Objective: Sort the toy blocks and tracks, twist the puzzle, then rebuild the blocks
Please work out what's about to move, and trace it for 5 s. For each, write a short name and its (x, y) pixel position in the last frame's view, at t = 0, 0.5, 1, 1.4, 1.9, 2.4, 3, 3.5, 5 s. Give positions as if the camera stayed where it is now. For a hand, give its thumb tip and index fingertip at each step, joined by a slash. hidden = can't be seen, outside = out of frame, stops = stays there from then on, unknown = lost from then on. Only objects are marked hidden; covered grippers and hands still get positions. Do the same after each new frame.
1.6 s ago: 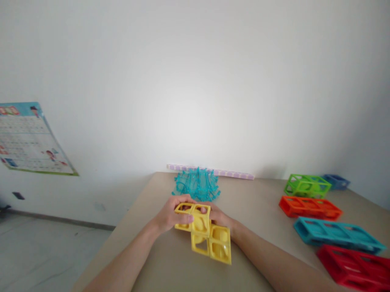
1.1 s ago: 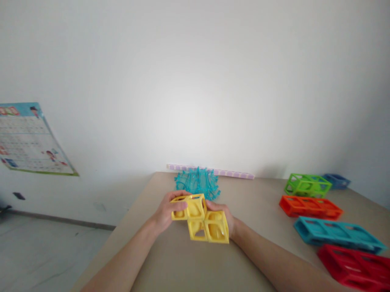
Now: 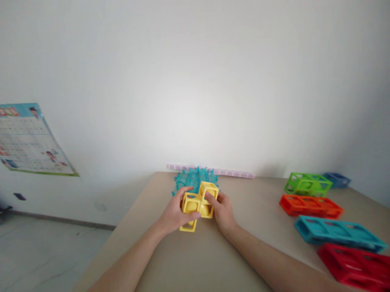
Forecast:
yellow three-cube block assembly: (194, 210) (192, 212) (187, 208) (176, 192) (181, 200) (179, 195) (176, 195) (176, 195) (185, 193)
single yellow cube block: (208, 192) (208, 194) (215, 191) (200, 200) (195, 204) (193, 199) (196, 200) (199, 198) (196, 204)
left hand: (200, 215)/(194, 191) (200, 209)/(195, 197) (191, 198)/(189, 192) (173, 181)/(179, 181) (182, 187)/(184, 186) (178, 184)/(177, 181) (176, 184)/(174, 181) (176, 184)/(174, 180) (187, 193)/(184, 183)
right hand: (206, 192)/(203, 193) (204, 194)/(203, 198) (214, 190)/(210, 204) (198, 203)/(199, 196) (194, 210)/(199, 190) (193, 206)/(195, 199) (197, 202)/(199, 202) (202, 198)/(199, 200) (198, 201)/(199, 206)

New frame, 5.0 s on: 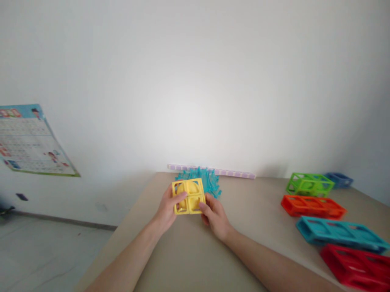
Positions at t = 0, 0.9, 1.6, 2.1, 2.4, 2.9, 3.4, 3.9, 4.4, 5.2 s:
left hand: (187, 193)/(184, 184) (193, 200)/(187, 185) (191, 197)/(187, 184) (190, 195)/(187, 184) (190, 196)/(187, 184) (192, 197)/(188, 184) (193, 200)/(188, 185) (192, 200)/(187, 184) (191, 200)/(186, 184) (193, 205)/(183, 179)
right hand: (199, 202)/(200, 207) (201, 200)/(199, 201) (201, 200)/(199, 203) (202, 201)/(200, 204) (202, 200)/(200, 203) (203, 200)/(200, 204) (202, 201)/(200, 204) (202, 200)/(200, 203) (200, 202)/(197, 201) (203, 202)/(199, 196)

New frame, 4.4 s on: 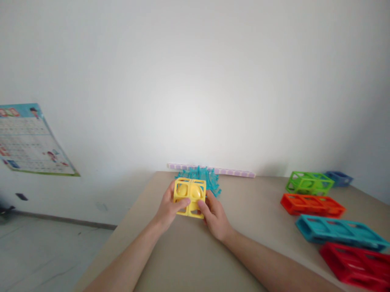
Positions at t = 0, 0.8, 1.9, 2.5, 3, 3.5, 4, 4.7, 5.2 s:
yellow three-cube block assembly: (187, 195) (191, 193) (191, 194) (191, 187) (203, 184) (259, 172) (265, 173) (269, 178) (269, 178)
single yellow cube block: (197, 208) (201, 203) (201, 205) (201, 198) (210, 191) (267, 174) (273, 175) (275, 181) (275, 181)
left hand: (191, 199)/(186, 183) (192, 203)/(182, 177) (186, 198)/(182, 178) (191, 196)/(182, 184) (198, 208)/(188, 186) (193, 202)/(187, 182) (193, 201)/(188, 183) (190, 198)/(188, 186) (186, 197)/(185, 185)
right hand: (199, 201)/(197, 200) (203, 200)/(199, 195) (203, 199)/(200, 198) (199, 201)/(209, 181) (201, 198)/(221, 174) (248, 178)/(274, 173) (252, 179)/(281, 176) (240, 180)/(242, 167) (217, 185)/(214, 177)

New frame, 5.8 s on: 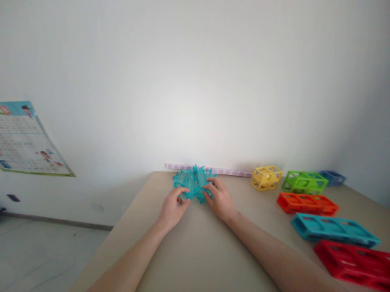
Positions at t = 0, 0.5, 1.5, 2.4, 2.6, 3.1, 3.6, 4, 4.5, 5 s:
straight translucent teal track: hidden hidden (179, 181) (191, 216) (192, 217) (187, 225) (188, 229) (186, 227) (183, 229) (184, 224)
straight translucent teal track: hidden hidden (188, 179) (206, 215) (206, 216) (211, 231) (209, 230) (207, 229) (201, 231) (198, 224)
left hand: (188, 200)/(189, 192) (191, 201)/(192, 190) (188, 193)/(181, 190) (202, 217)/(198, 217) (200, 210)/(198, 215) (194, 201)/(193, 208) (196, 203)/(197, 216) (187, 199)/(199, 207) (192, 194)/(194, 207) (188, 189)/(193, 192)
right hand: (205, 191)/(203, 188) (205, 190)/(201, 188) (199, 203)/(192, 198) (203, 213)/(203, 217) (204, 210)/(203, 219) (206, 205)/(204, 227) (204, 205)/(202, 229) (204, 203)/(199, 224) (199, 206)/(191, 223) (195, 212)/(189, 221)

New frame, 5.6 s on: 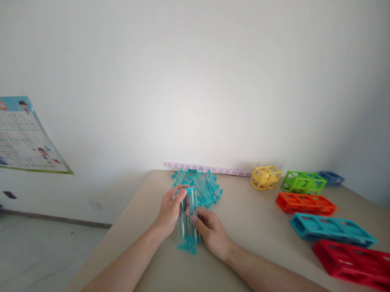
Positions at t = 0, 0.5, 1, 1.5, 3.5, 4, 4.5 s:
straight translucent teal track: (183, 221) (184, 220) (183, 219) (184, 218) (186, 217) (186, 216) (195, 222)
left hand: (187, 188)/(191, 187) (187, 189)/(191, 188) (188, 191)/(188, 189) (190, 196)/(188, 190) (187, 206)/(189, 203) (187, 206)/(189, 204) (198, 219)/(197, 212)
right hand: (191, 215)/(187, 220) (191, 215)/(189, 223) (193, 214)/(195, 225) (186, 227)/(192, 226) unknown

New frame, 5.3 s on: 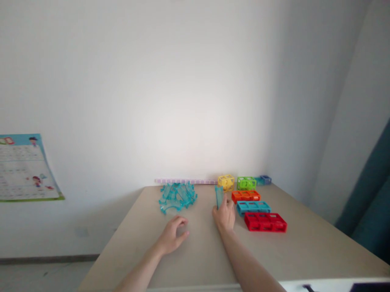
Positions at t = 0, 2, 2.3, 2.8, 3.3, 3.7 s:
left hand: (188, 232)/(190, 224) (249, 261)/(249, 261) (242, 257)/(244, 256) (237, 249)/(240, 251) (175, 201)/(180, 200) (165, 201)/(170, 197)
right hand: (220, 205)/(225, 193) (203, 209)/(200, 213) (198, 211)/(197, 216) (195, 209)/(194, 213) (194, 202)/(193, 204) (192, 200)/(190, 197)

